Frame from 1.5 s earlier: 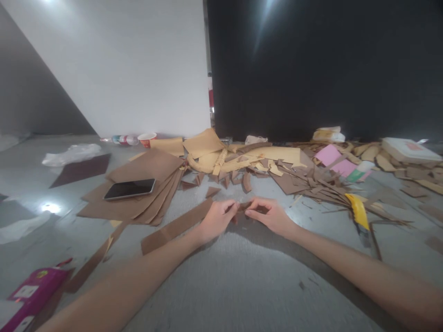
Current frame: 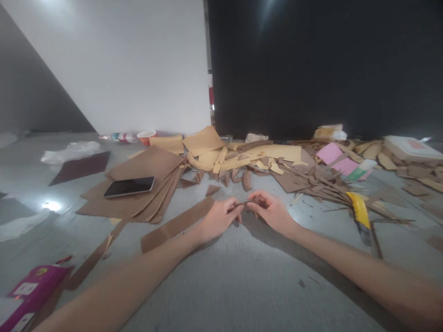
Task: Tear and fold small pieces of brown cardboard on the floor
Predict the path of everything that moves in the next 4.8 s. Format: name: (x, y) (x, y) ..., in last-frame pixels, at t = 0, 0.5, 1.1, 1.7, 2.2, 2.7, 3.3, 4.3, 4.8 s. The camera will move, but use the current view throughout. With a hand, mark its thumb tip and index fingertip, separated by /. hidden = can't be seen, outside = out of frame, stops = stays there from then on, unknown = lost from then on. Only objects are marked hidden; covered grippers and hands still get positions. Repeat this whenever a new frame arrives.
right hand: (247, 203)/(249, 202) (248, 203)/(248, 203) (247, 204)/(247, 203) (243, 209)/(254, 217) (247, 204)/(251, 215) (249, 201)/(254, 215) stops

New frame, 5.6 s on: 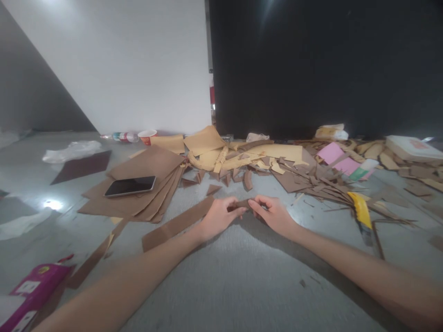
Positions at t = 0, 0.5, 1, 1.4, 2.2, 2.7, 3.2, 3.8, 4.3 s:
left hand: (247, 208)/(240, 216) (246, 207)/(243, 213) (246, 207)/(241, 218) (247, 209)/(242, 219) (244, 217)/(250, 210) (243, 217)/(250, 215) (242, 221)/(252, 213) (242, 217)/(245, 217) (240, 216)/(247, 211)
right hand: (250, 201)/(257, 215) (250, 201)/(254, 215) (249, 201)/(255, 215) (247, 207)/(254, 216) (248, 203)/(253, 211) (254, 199)/(252, 192) (250, 206)/(252, 215) (252, 203)/(263, 217) (253, 202)/(250, 207)

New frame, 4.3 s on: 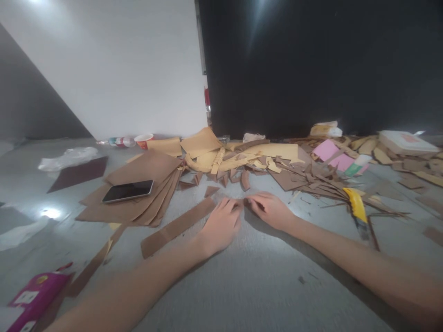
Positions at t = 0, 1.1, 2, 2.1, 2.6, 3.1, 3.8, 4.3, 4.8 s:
left hand: (238, 216)/(245, 212) (239, 217)/(247, 211) (237, 215)/(245, 213) (237, 215)/(246, 213) (237, 216)/(248, 212) (236, 217)/(246, 214) (234, 216)/(246, 202) stops
right hand: (250, 203)/(248, 207) (251, 205)/(256, 216) (250, 206)/(254, 216) (250, 205)/(255, 216) (249, 211)/(249, 213) (248, 215)/(246, 210) (248, 215)/(246, 207) (248, 215)/(245, 207) (249, 214)/(254, 217)

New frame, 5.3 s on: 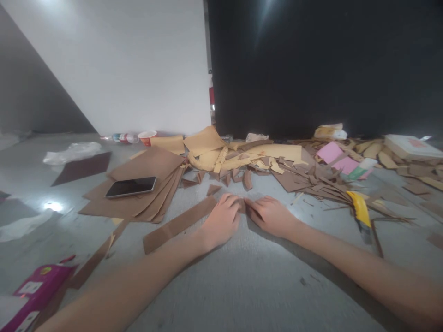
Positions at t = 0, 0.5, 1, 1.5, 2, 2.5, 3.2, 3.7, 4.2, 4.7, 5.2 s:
left hand: (237, 212)/(245, 212) (236, 212)/(248, 205) (236, 212)/(247, 204) (238, 213)/(249, 209) stops
right hand: (250, 211)/(245, 202) (247, 213)/(245, 203) (250, 210)/(248, 212) (251, 208)/(252, 210) (252, 206)/(254, 209) (252, 205)/(255, 208) (250, 204)/(254, 208) (253, 204)/(260, 217) stops

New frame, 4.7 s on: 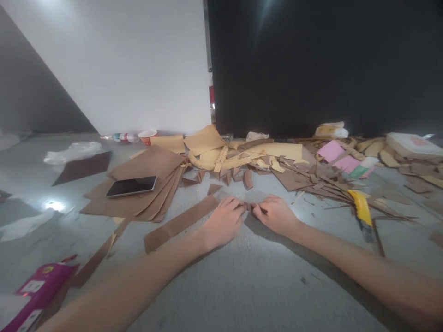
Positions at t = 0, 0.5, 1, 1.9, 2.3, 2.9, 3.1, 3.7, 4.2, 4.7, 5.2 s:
right hand: (254, 205)/(263, 219) (254, 204)/(262, 219) (250, 206)/(250, 206) (252, 205)/(257, 211) (251, 206)/(248, 209) (250, 204)/(250, 208) (251, 202)/(253, 208) (249, 201)/(255, 207) stops

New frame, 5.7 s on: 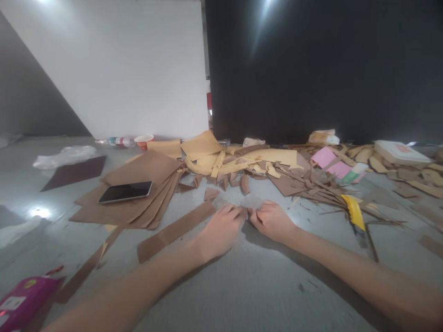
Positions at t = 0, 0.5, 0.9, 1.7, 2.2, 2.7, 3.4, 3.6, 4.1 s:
right hand: (251, 211)/(258, 224) (250, 216)/(259, 231) (253, 198)/(252, 209) (249, 203)/(253, 208) (246, 209)/(250, 211) (246, 210)/(246, 214) (251, 217)/(252, 223) (251, 218)/(251, 223) (250, 217)/(255, 224)

